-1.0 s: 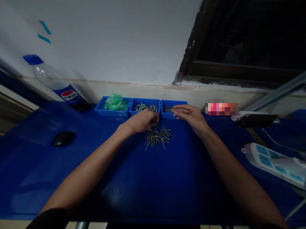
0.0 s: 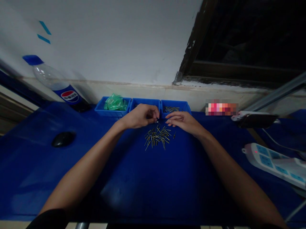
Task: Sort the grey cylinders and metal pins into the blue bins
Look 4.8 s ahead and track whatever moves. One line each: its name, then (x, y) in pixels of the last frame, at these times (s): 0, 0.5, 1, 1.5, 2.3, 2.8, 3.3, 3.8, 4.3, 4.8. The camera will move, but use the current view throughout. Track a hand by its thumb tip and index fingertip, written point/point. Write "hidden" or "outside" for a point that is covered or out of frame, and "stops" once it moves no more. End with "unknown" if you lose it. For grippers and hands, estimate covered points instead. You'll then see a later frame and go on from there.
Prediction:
thin metal pin: hidden hidden hidden hidden (162, 118) (168, 114) hidden hidden hidden hidden
left hand: (156, 121)/(158, 120) (159, 122)/(160, 119) (146, 129)/(154, 128) (149, 125)/(157, 123) (163, 115)/(166, 108) (159, 119)/(163, 113) (148, 131)/(157, 128) (152, 127)/(160, 121) (157, 124)/(162, 119) (163, 119)/(164, 116)
right hand: (167, 122)/(165, 119) (167, 119)/(167, 117) (174, 112)/(174, 106) (171, 114)/(171, 110) (163, 122)/(165, 119) (170, 115)/(172, 112) (176, 110)/(176, 107) (174, 112)/(174, 109) (172, 114)/(172, 112) (166, 121)/(167, 118)

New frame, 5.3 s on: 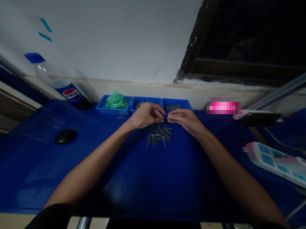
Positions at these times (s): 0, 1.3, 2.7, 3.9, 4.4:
thin metal pin: hidden hidden hidden (161, 120) (166, 116)
left hand: (164, 122)/(165, 116) (165, 120)/(163, 118) (157, 126)/(159, 124) (158, 123)/(165, 119) (166, 118)/(163, 117)

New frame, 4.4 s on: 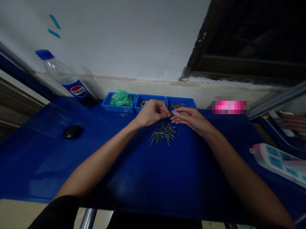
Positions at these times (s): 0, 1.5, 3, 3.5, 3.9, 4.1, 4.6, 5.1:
thin metal pin: hidden hidden hidden hidden hidden (161, 117) (169, 113) hidden
left hand: (171, 117)/(168, 115) (157, 120)/(161, 121) (156, 128)/(163, 127) (159, 128)/(165, 126) (158, 123)/(165, 122) (159, 120)/(164, 117) (168, 115)/(169, 111) (160, 124)/(164, 121)
right hand: (173, 113)/(172, 113) (179, 109)/(178, 108) (179, 110)/(177, 106) (177, 111)/(176, 108) (177, 111)/(176, 109) (176, 111)/(175, 109) (172, 117)/(170, 114) (180, 109)/(180, 103)

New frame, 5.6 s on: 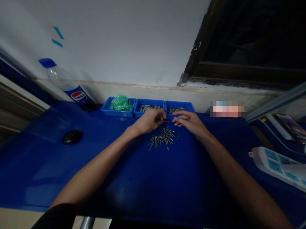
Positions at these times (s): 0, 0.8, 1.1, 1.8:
left hand: (161, 122)/(165, 120) (150, 142)/(157, 135) (152, 137)/(159, 132) (161, 130)/(163, 128)
right hand: (174, 119)/(172, 115) (177, 112)/(175, 110) (170, 124)/(169, 119) (158, 140)/(162, 126)

